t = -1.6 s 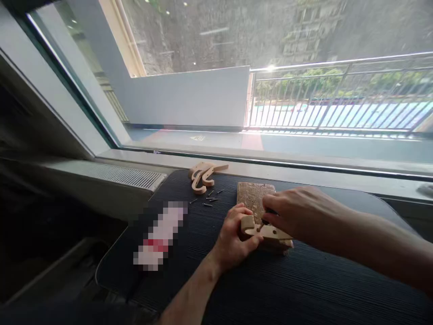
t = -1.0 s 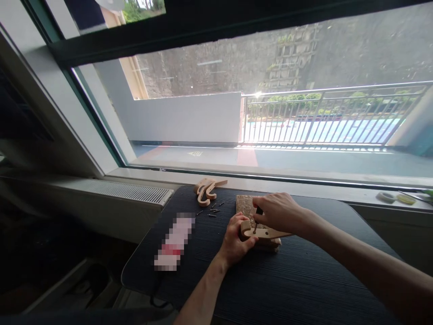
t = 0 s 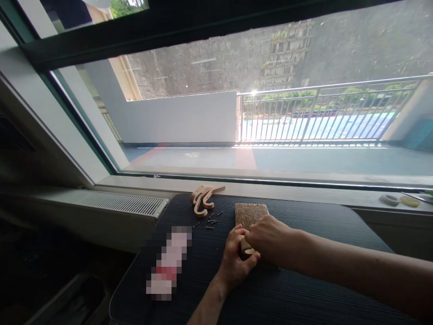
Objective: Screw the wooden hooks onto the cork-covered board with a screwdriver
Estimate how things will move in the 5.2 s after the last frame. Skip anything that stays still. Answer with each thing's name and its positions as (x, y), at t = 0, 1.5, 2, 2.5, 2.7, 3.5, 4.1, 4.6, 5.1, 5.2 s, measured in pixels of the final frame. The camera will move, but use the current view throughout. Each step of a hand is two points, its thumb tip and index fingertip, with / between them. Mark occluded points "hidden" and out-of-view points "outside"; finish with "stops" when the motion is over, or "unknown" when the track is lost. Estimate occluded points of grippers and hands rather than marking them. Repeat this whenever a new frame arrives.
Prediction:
curved wooden hook: (250, 249) (259, 250) (260, 248) (260, 249) (259, 250) (259, 249) (259, 250) (246, 246) (255, 249) (255, 249)
left hand: (255, 256)/(251, 235) (255, 257)/(251, 243) (255, 256)/(251, 243) (255, 257)/(252, 244) (255, 256)/(251, 244) (254, 256)/(251, 242) (255, 256)/(251, 244) (254, 256)/(252, 242) stops
right hand: (258, 251)/(253, 245) (261, 240)/(260, 235) (266, 235)/(263, 240) (269, 238)/(262, 234) (264, 240)/(259, 245) (264, 238)/(260, 243) (264, 239)/(271, 245) (254, 243)/(252, 253) (257, 239)/(262, 242) (256, 239)/(256, 240)

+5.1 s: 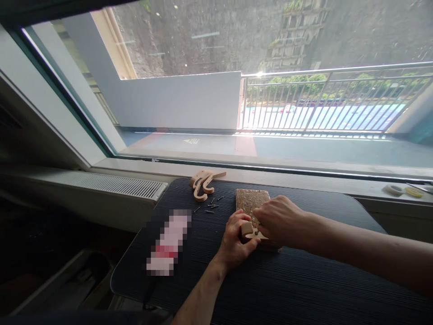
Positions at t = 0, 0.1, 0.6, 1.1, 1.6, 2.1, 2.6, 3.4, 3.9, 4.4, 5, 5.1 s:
cork-covered board: (254, 213) (255, 213) (254, 213) (255, 213) (254, 213) (254, 211) (254, 214) (254, 215) (250, 232) (272, 256) (300, 278) (300, 280)
curved wooden hook: (258, 234) (257, 233) (258, 233) (259, 233) (260, 233) (248, 230) (260, 234) (260, 234) (279, 229) (281, 222) (268, 229) (267, 230)
black-handled screwdriver: (259, 227) (259, 227) (258, 226) (258, 227) (259, 226) (259, 227) (258, 228) (259, 228) (300, 219) (317, 238) (298, 206) (292, 207)
left hand: (257, 241)/(254, 227) (257, 240)/(255, 225) (256, 240)/(254, 226) (257, 241)/(254, 225) (257, 240)/(253, 227) (255, 241)/(253, 228) (257, 241)/(253, 229) (249, 239)/(253, 227) (250, 252)/(259, 235) (251, 232)/(243, 220) (263, 246)/(255, 226) (265, 245)/(259, 227)
right hand: (262, 224)/(267, 227) (260, 224)/(260, 225) (262, 226)/(263, 228) (266, 227)/(261, 228) (266, 229)/(269, 230) (256, 230)/(253, 234) (260, 226)/(265, 227) (263, 224)/(265, 229) (300, 219)/(295, 218) (324, 243)/(316, 236) (298, 209)/(291, 208) (294, 209)/(286, 209)

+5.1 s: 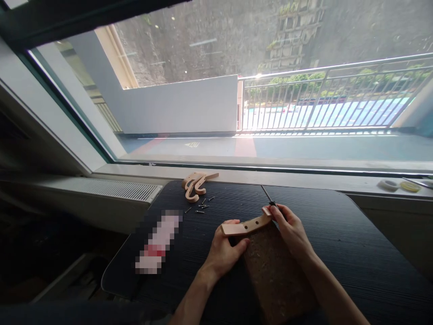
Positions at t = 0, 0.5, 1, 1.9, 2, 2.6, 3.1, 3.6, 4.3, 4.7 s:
cork-covered board: (276, 274) (253, 248) (253, 244) (252, 239) (253, 240) (261, 257) (267, 265) stops
curved wooden hook: (248, 227) (242, 236) (241, 236) (241, 234) (241, 235) (239, 234) stops
black-handled screwdriver: (273, 204) (261, 209) (263, 211) (260, 210) (261, 211) (256, 211) (250, 220) (249, 222) (247, 224) (246, 221)
left hand: (246, 242)/(241, 225) (236, 247)/(236, 232) (236, 241)/(235, 232) (237, 235)/(235, 231) (237, 235)/(235, 230) (233, 245)/(232, 229) (233, 245)/(232, 235) stops
right hand: (273, 206)/(268, 206) (260, 213)/(256, 213) (261, 216)/(258, 216) (259, 214)/(256, 216) (261, 215)/(257, 217) (261, 216)/(254, 208) (255, 220)/(255, 229) (255, 219)/(255, 229) (254, 223)/(252, 227) (252, 219)/(247, 220)

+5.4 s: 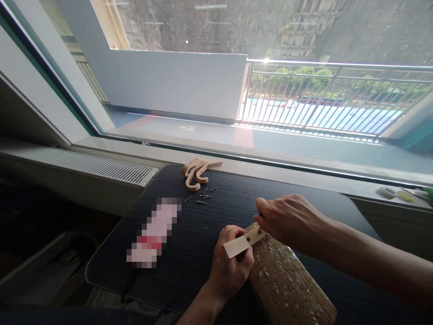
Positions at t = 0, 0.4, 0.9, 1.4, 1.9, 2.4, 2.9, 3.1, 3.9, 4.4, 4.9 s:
cork-covered board: (286, 276) (286, 276) (286, 276) (287, 277) (288, 281) (282, 288) (280, 285) stops
black-handled screwdriver: (262, 223) (264, 221) (265, 219) (272, 219) (271, 225) (274, 215) (271, 224) stops
left hand: (246, 245)/(247, 236) (247, 245)/(248, 235) (247, 245)/(249, 235) (248, 245)/(250, 236) (248, 245)/(250, 237) (247, 241)/(235, 214) (239, 238)/(233, 220) (239, 239)/(229, 218) (239, 239)/(232, 222) (238, 239)/(236, 227) (237, 240)/(236, 227)
right hand: (260, 213)/(267, 218) (263, 222)/(267, 232) (274, 219)/(271, 221) (273, 218)/(278, 221) (281, 226)/(281, 233) (272, 215)/(275, 215) (269, 216)/(276, 222) (271, 215)/(279, 216) (271, 215)/(274, 218) (272, 222)/(276, 229) (282, 223)/(276, 226)

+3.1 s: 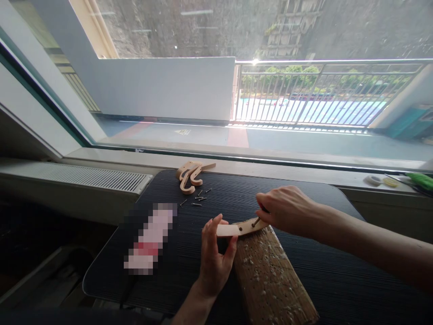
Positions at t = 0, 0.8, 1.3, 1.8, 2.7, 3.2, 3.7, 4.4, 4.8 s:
left hand: (232, 237)/(221, 217) (232, 237)/(224, 220) (230, 236)/(228, 224) stops
right hand: (259, 210)/(267, 211) (259, 210)/(263, 213) (260, 217)/(265, 223) (269, 216)/(264, 220) (266, 218)/(265, 224) (261, 214)/(265, 216) (261, 221)/(262, 229) (267, 217)/(265, 223) (261, 213)/(267, 218)

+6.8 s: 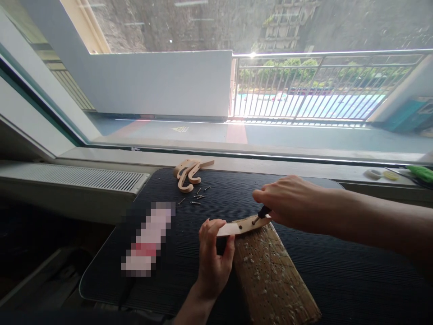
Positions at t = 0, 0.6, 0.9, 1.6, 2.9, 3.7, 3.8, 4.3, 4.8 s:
black-handled screwdriver: (264, 211) (261, 213) (263, 214) (260, 211) (260, 214) (255, 215) (257, 215) (255, 219) (257, 210)
right hand: (274, 212)/(268, 211) (263, 211)/(275, 216) (276, 211)/(274, 217) (258, 202)/(272, 207) (270, 211)/(274, 220) (263, 212)/(267, 218) (259, 211)/(269, 214) (266, 220)/(266, 226) (259, 210)/(263, 211)

